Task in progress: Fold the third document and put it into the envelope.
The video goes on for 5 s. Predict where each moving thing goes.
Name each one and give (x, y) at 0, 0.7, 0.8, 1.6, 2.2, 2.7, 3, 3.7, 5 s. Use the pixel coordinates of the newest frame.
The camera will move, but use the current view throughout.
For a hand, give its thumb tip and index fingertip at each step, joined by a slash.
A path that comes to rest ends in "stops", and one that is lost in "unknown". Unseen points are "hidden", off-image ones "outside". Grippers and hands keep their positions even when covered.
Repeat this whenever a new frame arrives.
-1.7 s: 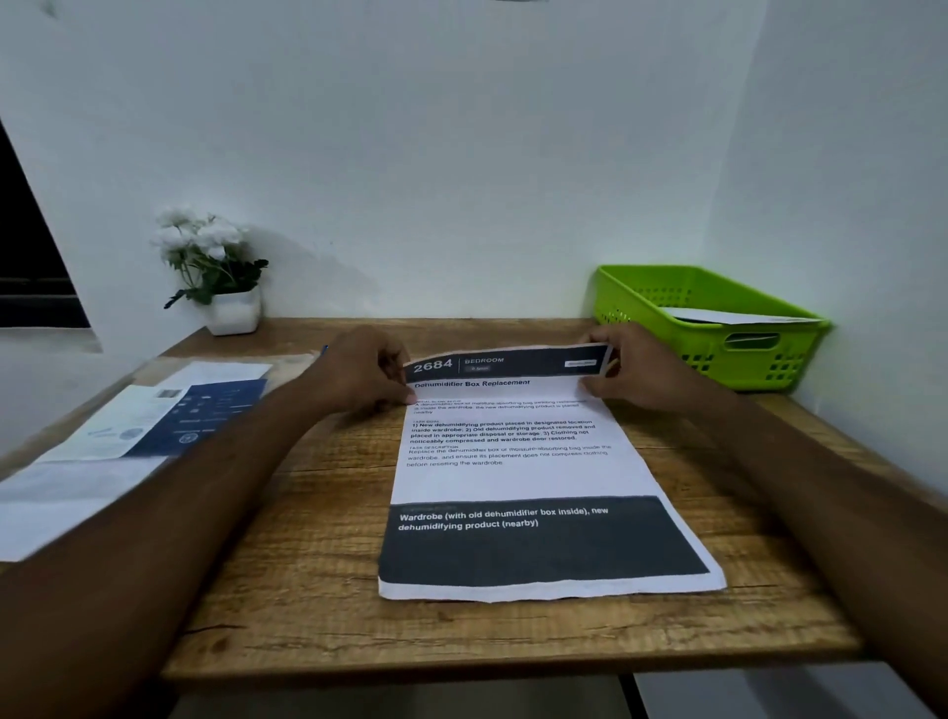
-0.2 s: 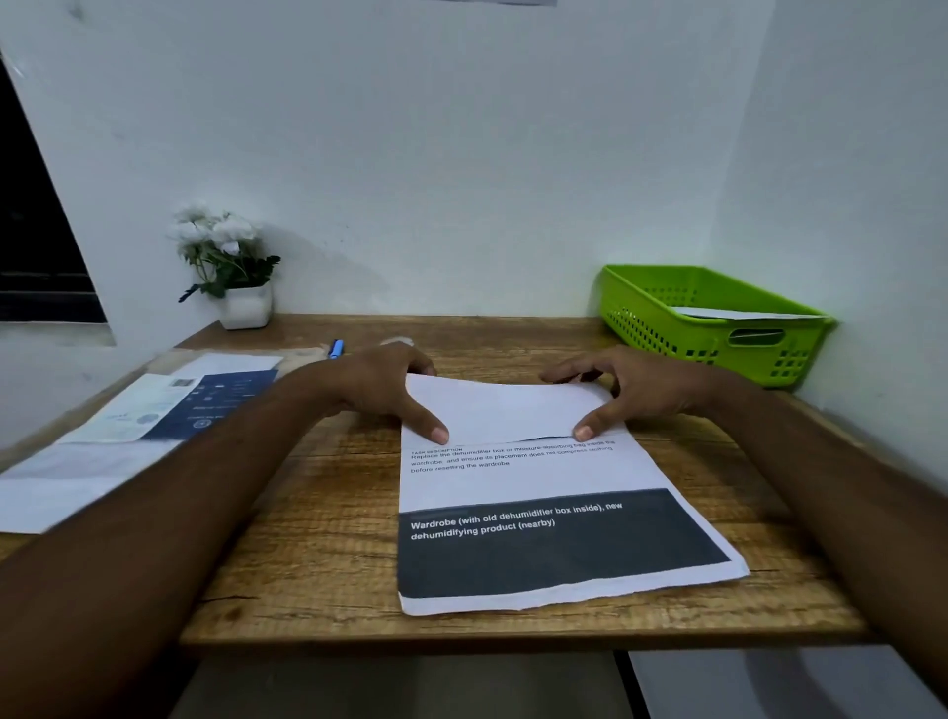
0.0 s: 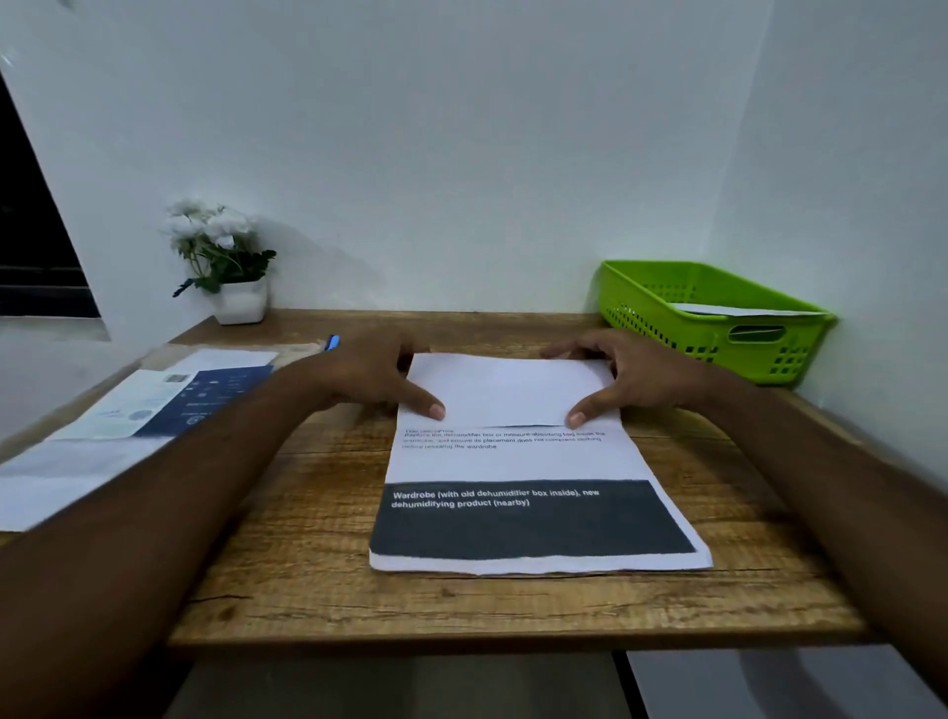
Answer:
printed paper document: (526, 449) (510, 422) (512, 426) (512, 441) (516, 442) (511, 424) (506, 398) (510, 419) (510, 425)
left hand: (448, 412)/(436, 383) (426, 402)/(390, 388) (414, 403)/(391, 388) (423, 400)/(430, 394) (433, 424)/(426, 397) (431, 398)/(438, 375) (435, 370)/(430, 354) (436, 435)/(451, 406) (426, 443)/(408, 425)
right hand: (567, 422)/(542, 357) (580, 390)/(576, 374) (584, 393)/(580, 378) (575, 415)/(566, 405) (579, 439)/(552, 392) (572, 411)/(581, 388) (568, 395)/(583, 377) (593, 409)/(564, 411) (599, 431)/(580, 412)

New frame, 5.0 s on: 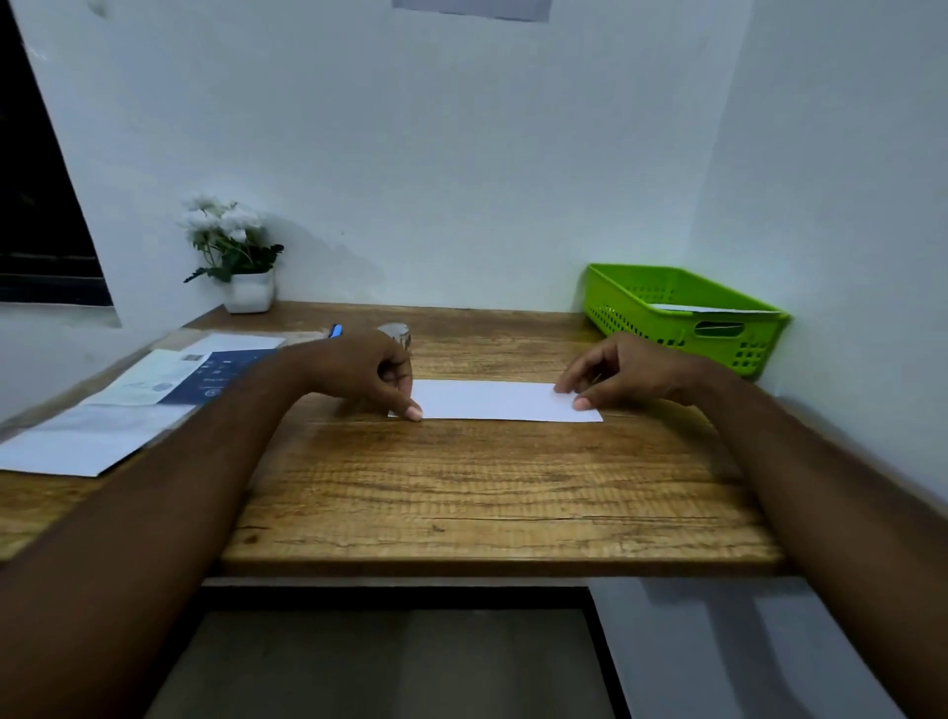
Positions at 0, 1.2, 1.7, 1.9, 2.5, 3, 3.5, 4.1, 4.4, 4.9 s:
white envelope: (101, 430) (91, 425) (71, 453) (129, 470) (209, 483) (392, 418) (418, 359) (424, 334) (428, 327) (417, 319)
left hand: (422, 416)/(406, 401) (18, 391)/(16, 413) outside (43, 446)/(35, 475) (16, 551)/(79, 508) (272, 355)/(276, 347) (420, 283)/(422, 292) (474, 338)/(453, 292) (477, 379)/(473, 264) (470, 369)/(474, 272)
right hand: (577, 411)/(561, 394) (130, 450)/(101, 446) (112, 478)/(106, 487) (155, 512)/(159, 508) (336, 500)/(316, 504) (549, 478)/(542, 465) (578, 361)/(546, 363) (515, 314)/(511, 308) (517, 308)/(512, 300) (517, 324)/(516, 301)

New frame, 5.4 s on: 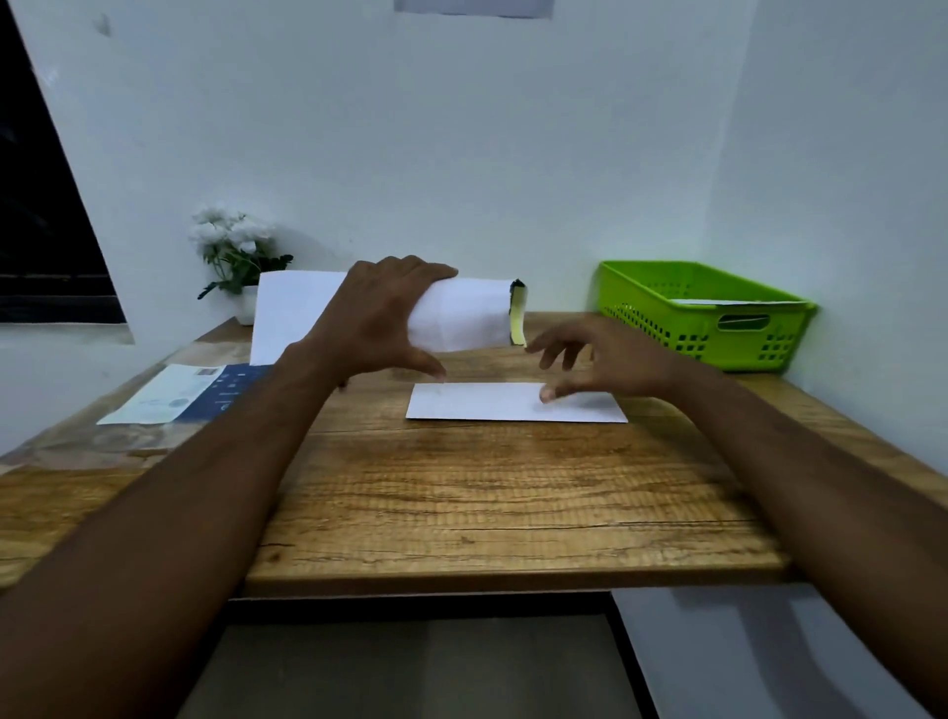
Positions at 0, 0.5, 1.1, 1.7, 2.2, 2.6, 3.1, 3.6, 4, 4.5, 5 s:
printed paper document: (515, 402) (530, 380) (549, 327) (556, 334) (562, 366) (569, 361) (540, 327) (539, 326) (545, 333) hidden hidden
white envelope: (393, 314) (341, 316) (337, 312) (337, 305) (392, 328) (403, 332) (364, 320) (367, 321) (389, 328) (416, 338) (420, 342)
left hand: (450, 377)/(450, 279) (406, 371)/(399, 278) (397, 370)/(393, 270) (400, 373)/(398, 265) (449, 406)/(463, 296) (471, 408)/(480, 299) (440, 388)/(434, 284) (445, 387)/(436, 283) (465, 400)/(456, 287) (495, 407)/(482, 297) (494, 395)/(505, 289)
right hand: (532, 391)/(528, 356) (548, 369)/(545, 357) (586, 313)/(584, 314) (588, 321)/(583, 313) (569, 351)/(585, 331) (581, 302)/(593, 309) (608, 320)/(597, 330) (594, 324)/(585, 331) (573, 333)/(573, 343) (549, 344)/(554, 353) (549, 331)/(551, 324)

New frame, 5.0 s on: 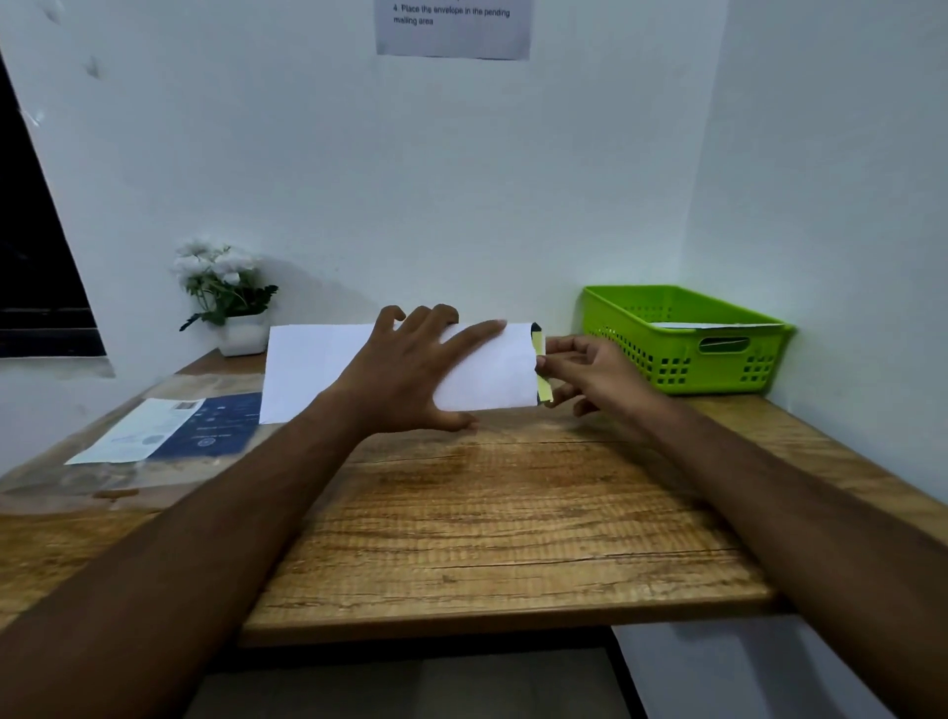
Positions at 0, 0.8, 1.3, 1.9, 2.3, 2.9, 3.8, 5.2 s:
white envelope: (403, 371) (412, 384) (413, 383) (403, 382) (425, 359) (476, 295) (448, 362) (495, 446)
left hand: (478, 423)/(488, 317) (493, 430)/(508, 345) (496, 433)/(501, 331) (545, 323)/(551, 319) (543, 285)/(546, 271) (565, 166)/(568, 155) (316, 274)/(321, 272) (389, 444)/(394, 441)
right hand: (532, 358)/(534, 350) (549, 346)/(541, 345) (533, 363)/(532, 353) (529, 367)/(532, 351) (536, 359)/(534, 349) (564, 263)/(565, 260) (575, 425)/(571, 417) (575, 442)/(565, 436)

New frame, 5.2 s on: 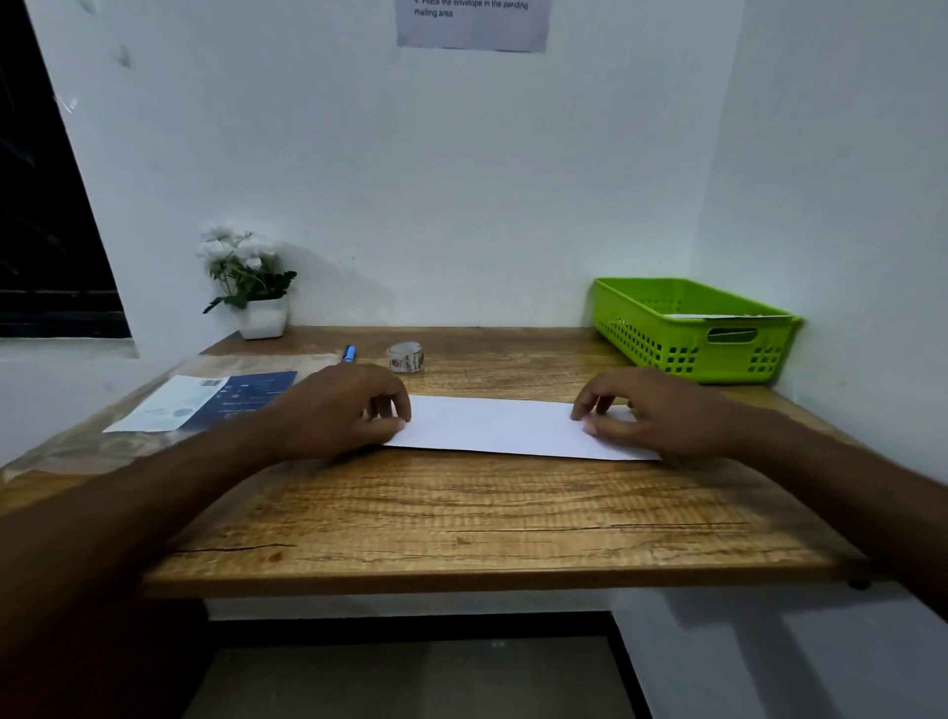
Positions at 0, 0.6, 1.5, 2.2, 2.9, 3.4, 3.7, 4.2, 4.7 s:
roll of stamps: (404, 357) (404, 357) (449, 344) (463, 334) stops
left hand: (405, 422)/(410, 420) (406, 374)/(402, 376) (462, 364)/(460, 332) (471, 371)/(464, 293) (470, 365)/(452, 275) (473, 355)/(470, 305) (466, 361)/(467, 299) (463, 363)/(467, 301) (461, 367)/(468, 305)
right hand: (584, 424)/(574, 419) (562, 385)/(547, 380) (475, 349)/(472, 333) (471, 358)/(478, 323) (478, 335)/(477, 319) (481, 329)/(482, 319) (481, 327)/(478, 318) (479, 332)/(480, 324) (483, 323)/(488, 320)

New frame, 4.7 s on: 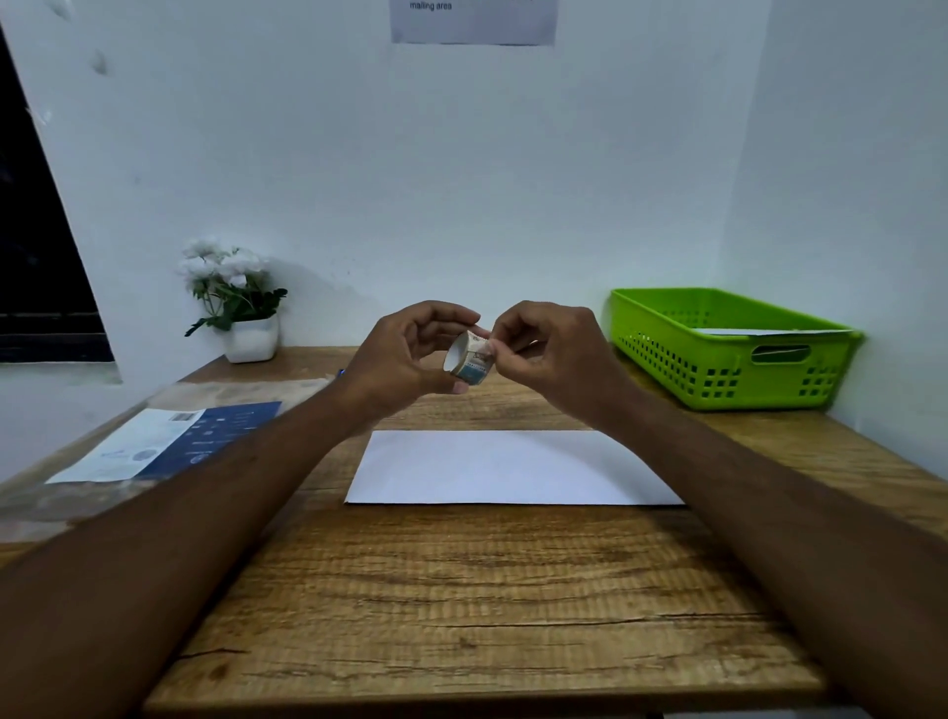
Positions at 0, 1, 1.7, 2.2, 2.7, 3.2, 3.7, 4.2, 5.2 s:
white envelope: (510, 465) (510, 465) (510, 465) (510, 465) (510, 465) (510, 465) (526, 475) (510, 493) (497, 475)
roll of stamps: (470, 357) (428, 356) (375, 376) stops
small postage stamp: (483, 345) (515, 314) (482, 354) (476, 356) (473, 351) (536, 341) (628, 368) (628, 372) (594, 377)
left hand: (465, 397)/(472, 325) (432, 382)/(434, 330) (394, 383)/(392, 346) (472, 339)/(476, 348) (464, 327)/(477, 350) (529, 414)/(530, 414) (655, 466)/(618, 437) (624, 447)/(618, 428) (571, 377)/(590, 373)
right hand: (489, 346)/(496, 343) (528, 307)/(531, 315) (491, 364)/(493, 356) (480, 371)/(478, 336) (472, 363)/(477, 337) (539, 327)/(533, 332) (628, 367)/(631, 363) (628, 372)/(624, 361) (595, 365)/(597, 367)

